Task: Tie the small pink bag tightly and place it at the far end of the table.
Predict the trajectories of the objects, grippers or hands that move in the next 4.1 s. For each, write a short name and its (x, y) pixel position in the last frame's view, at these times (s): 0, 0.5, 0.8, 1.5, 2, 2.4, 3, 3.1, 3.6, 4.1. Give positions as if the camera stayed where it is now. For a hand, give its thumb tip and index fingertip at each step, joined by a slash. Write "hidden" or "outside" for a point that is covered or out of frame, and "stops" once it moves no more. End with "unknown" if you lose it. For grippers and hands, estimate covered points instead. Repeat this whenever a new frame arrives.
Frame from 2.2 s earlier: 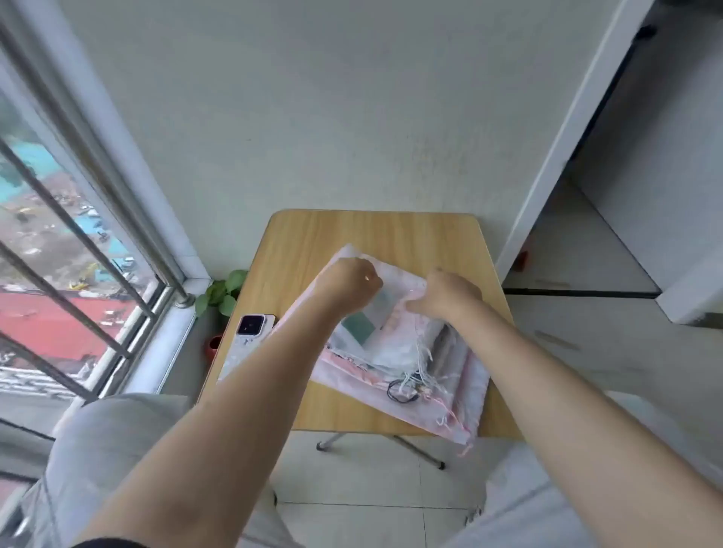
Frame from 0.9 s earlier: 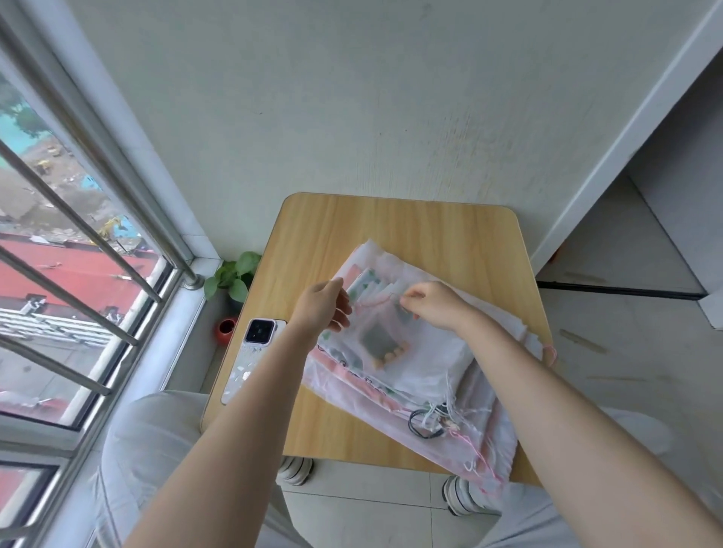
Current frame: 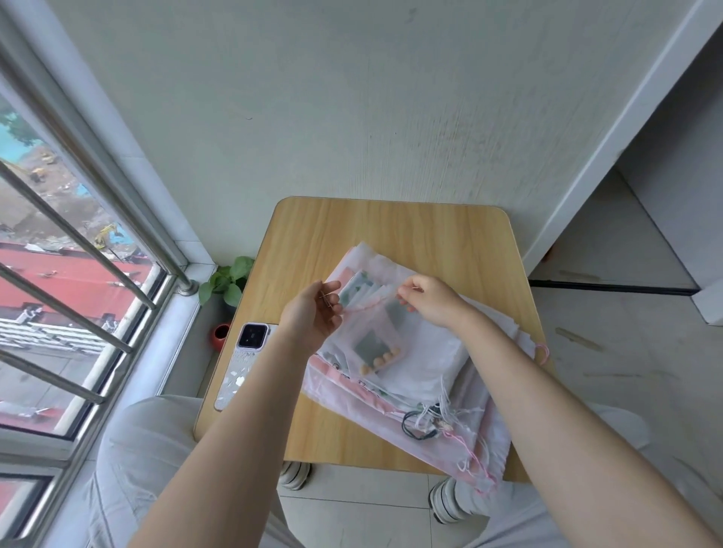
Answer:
small pink mesh drawstring bag: (373, 339) (381, 334) (386, 349) (369, 343) (371, 340) (367, 288) (359, 322) (359, 320) (361, 305) (358, 319)
left hand: (322, 286)/(340, 289) (304, 301)/(307, 302) (316, 295)/(325, 302) (330, 266)/(345, 279) (379, 298)/(381, 307) (371, 258)/(373, 263) (360, 304)/(364, 313) (360, 303)/(364, 313) (372, 312)/(362, 329) (360, 299)/(365, 315)
right hand: (402, 287)/(399, 299) (432, 294)/(429, 282) (415, 291)/(406, 290) (367, 298)/(370, 306) (374, 287)/(377, 298) (387, 277)/(382, 265) (373, 310)/(366, 305) (369, 308)/(368, 302) (354, 282)/(358, 280) (357, 295)/(361, 290)

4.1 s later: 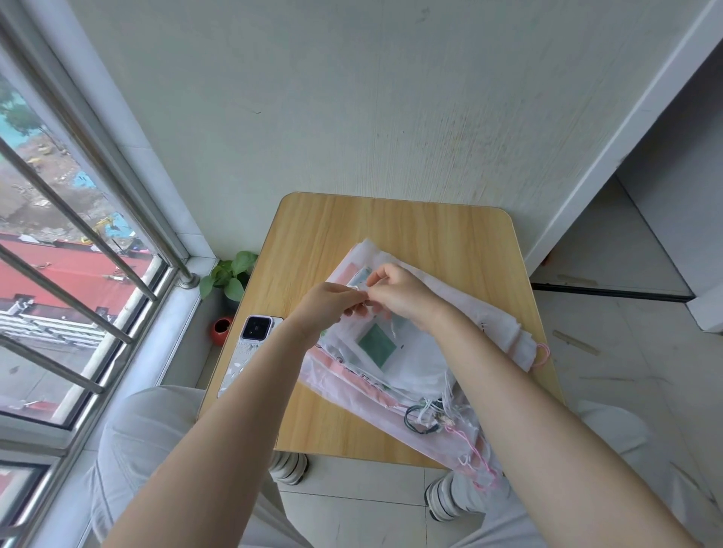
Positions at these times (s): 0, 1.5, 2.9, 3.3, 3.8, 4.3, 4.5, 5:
left hand: (367, 294)/(371, 309) (371, 306)/(362, 296) (358, 298)/(352, 300) (363, 286)/(361, 295) (366, 296)/(362, 308) stops
right hand: (364, 289)/(367, 285) (389, 282)/(382, 272) (362, 305)/(366, 304) (377, 298)/(376, 302) (370, 303)/(381, 302) (371, 313)/(383, 321) (374, 298)/(382, 313) (395, 292)/(389, 296)

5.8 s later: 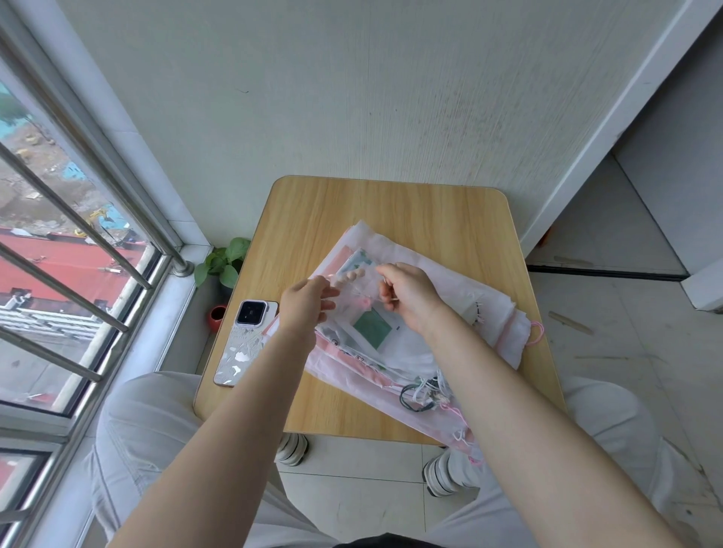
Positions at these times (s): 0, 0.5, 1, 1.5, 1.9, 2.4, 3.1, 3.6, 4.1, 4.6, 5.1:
small pink mesh drawstring bag: (357, 289) (356, 289) (356, 287) (353, 288) (358, 287) (358, 278) (357, 298) (354, 294) (351, 303) (355, 310) (357, 305)
left hand: (325, 287)/(331, 290) (318, 280)/(308, 292) (340, 285)/(329, 304) (343, 283)/(328, 316) (358, 292)/(355, 298) (351, 278)/(351, 292) (352, 284)/(361, 287) (354, 284)/(363, 293) (347, 291)/(358, 297) (351, 301)/(357, 313) (356, 290)/(357, 298)
right hand: (379, 272)/(391, 280) (376, 274)/(389, 278) (368, 289)/(378, 281) (363, 297)/(367, 300) (353, 284)/(363, 286) (369, 270)/(375, 274) (364, 290)/(377, 303) (366, 275)/(362, 264) (360, 284)/(355, 280) (366, 294)/(364, 298) (366, 284)/(364, 288)

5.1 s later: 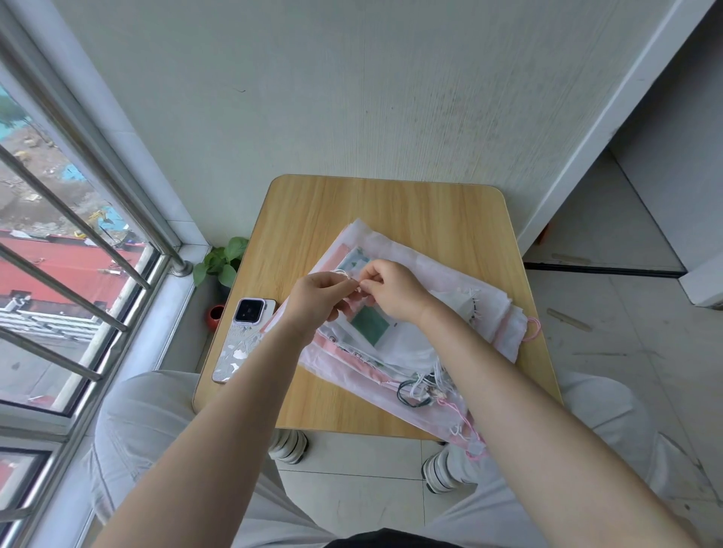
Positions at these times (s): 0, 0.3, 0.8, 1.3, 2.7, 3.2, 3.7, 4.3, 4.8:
small pink mesh drawstring bag: (354, 302) (352, 300) (350, 302) (350, 300) (349, 295) (348, 294) (350, 294) (354, 281) (359, 274)

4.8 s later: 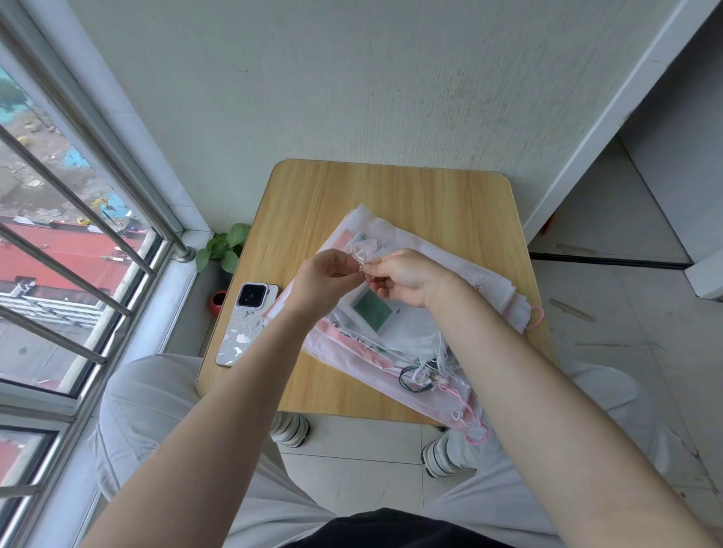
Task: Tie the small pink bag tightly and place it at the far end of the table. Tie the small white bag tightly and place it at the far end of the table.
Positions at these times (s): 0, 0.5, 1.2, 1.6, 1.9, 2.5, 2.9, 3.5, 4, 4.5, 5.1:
small pink mesh drawstring bag: (363, 260) (364, 262) (358, 247) (378, 257) (377, 200) (351, 174) stops
small white drawstring bag with green packet: (378, 304) (378, 304) (378, 304) (378, 304) (378, 304) (378, 304) (378, 281) (363, 292) (349, 326) (356, 308) (361, 312)
left hand: (360, 277)/(355, 270) (354, 274)/(356, 274) (362, 267)/(358, 235) (379, 230)/(382, 238) (366, 202)/(360, 197) (381, 242)/(373, 239) (375, 257)/(365, 260) (378, 259)/(377, 250) (350, 265)/(349, 265) (332, 234)/(331, 236) (295, 253)/(301, 250)
right hand: (363, 272)/(361, 274) (363, 279)/(364, 278) (388, 230)/(383, 233) (379, 213)/(385, 231) (394, 179)/(392, 189) (402, 249)/(411, 254) (431, 278)/(437, 269) (386, 231)/(376, 245) (390, 267)/(396, 271) (367, 239)/(380, 245) (423, 239)/(426, 234)

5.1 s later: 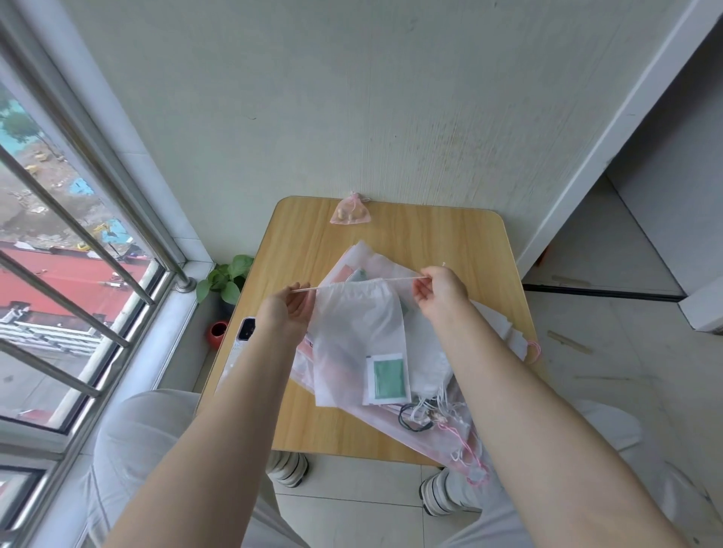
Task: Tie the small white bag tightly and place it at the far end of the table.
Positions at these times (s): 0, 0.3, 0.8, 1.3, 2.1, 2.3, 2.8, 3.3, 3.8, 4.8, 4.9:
small white drawstring bag with green packet: (359, 346) (353, 370) (357, 378) (360, 371) (345, 371) (347, 372) (346, 385) (347, 382) (350, 376) (348, 379) (355, 380)
left hand: (295, 289)/(302, 286) (285, 290)/(292, 291) (318, 296)/(318, 315) (330, 312)/(316, 313) (330, 229)/(338, 235) (338, 293)/(345, 295) (365, 333)/(351, 327) (362, 331)/(349, 310) (370, 311)/(365, 309) (355, 300)/(361, 303) (354, 304)/(357, 308)
right hand: (420, 276)/(423, 271) (421, 277)/(421, 271) (411, 284)/(416, 294) (382, 299)/(396, 300) (345, 296)/(347, 309) (357, 272)/(356, 283) (380, 282)/(380, 283) (339, 314)/(367, 320) (354, 279)/(354, 287) (368, 317)/(377, 320) (369, 305)/(372, 315)

